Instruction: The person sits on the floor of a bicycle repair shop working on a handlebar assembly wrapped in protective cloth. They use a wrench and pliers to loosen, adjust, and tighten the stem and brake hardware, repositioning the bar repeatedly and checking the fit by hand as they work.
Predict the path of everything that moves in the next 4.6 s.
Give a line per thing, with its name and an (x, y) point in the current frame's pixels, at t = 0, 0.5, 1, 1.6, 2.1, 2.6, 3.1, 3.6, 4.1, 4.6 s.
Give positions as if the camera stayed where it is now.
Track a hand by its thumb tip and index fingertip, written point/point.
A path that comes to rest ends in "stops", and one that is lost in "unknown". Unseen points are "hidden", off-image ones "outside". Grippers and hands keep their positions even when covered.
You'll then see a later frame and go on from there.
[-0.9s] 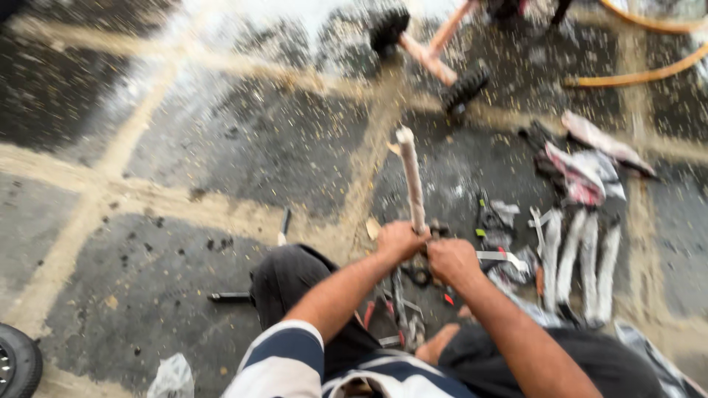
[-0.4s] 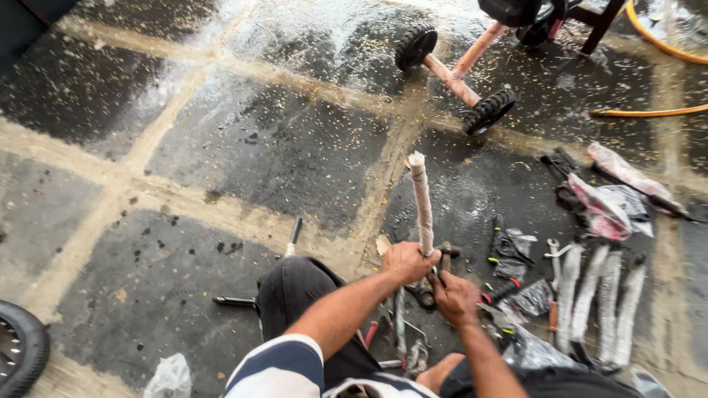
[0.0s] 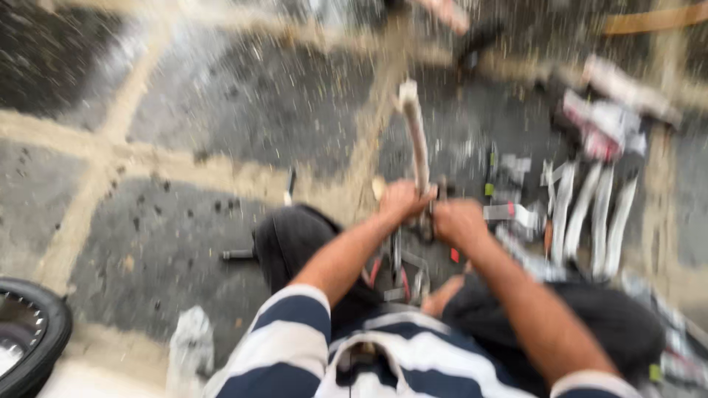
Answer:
cloth-wrapped handlebar with stem: (423, 188) (417, 196) (433, 196) (417, 199) (414, 188) (428, 182) (486, 223) (523, 205) (497, 192) (473, 210)
silver combination wrench: (494, 212) (483, 251) (510, 225) (491, 250) (409, 266) (428, 277) stops
left hand: (439, 191)/(422, 193) (433, 201)/(420, 208) (446, 201)/(431, 206) (432, 200)/(421, 208) (433, 192)/(418, 199) (416, 178)/(422, 186) (458, 196)/(476, 230) (438, 209)/(438, 185) (426, 213)/(416, 205) (428, 239)/(418, 231)
right hand: (435, 218)/(440, 222) (425, 222)/(435, 232) (446, 232)/(449, 237) (424, 230)/(438, 238) (406, 272)/(419, 271) (439, 246)/(444, 232) (508, 213)/(480, 212) (537, 158)/(526, 177) (500, 169)/(491, 166) (455, 183)/(467, 192)

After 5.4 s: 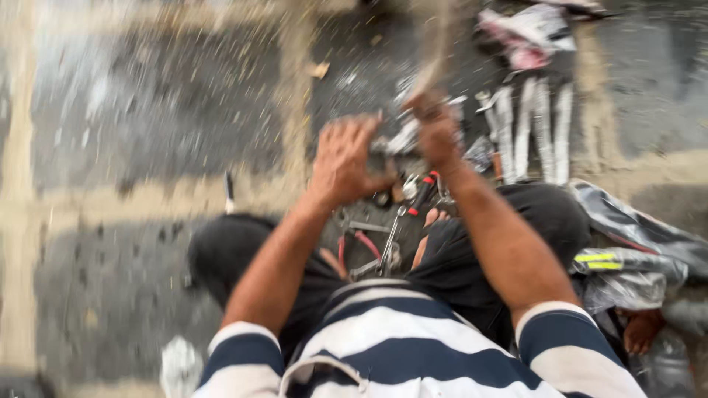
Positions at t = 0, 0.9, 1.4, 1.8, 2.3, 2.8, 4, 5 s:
cloth-wrapped handlebar with stem: (426, 111) (434, 129) (323, 117) (342, 100) (357, 131) (451, 163) hidden (359, 136)
left hand: (392, 178)/(371, 119) (402, 167)/(399, 164) (338, 149)/(328, 154) (325, 146)/(287, 119) (220, 136)/(208, 137) (312, 170)/(292, 170) (559, 215)/(569, 81) (242, 11)/(243, 18)
right hand: (419, 117)/(403, 93) (418, 117)/(422, 105) (415, 166)/(437, 156) (416, 153)/(442, 149) (479, 169)/(500, 154) (474, 198)/(461, 146) (368, 181)/(370, 163) (374, 206)/(399, 176)

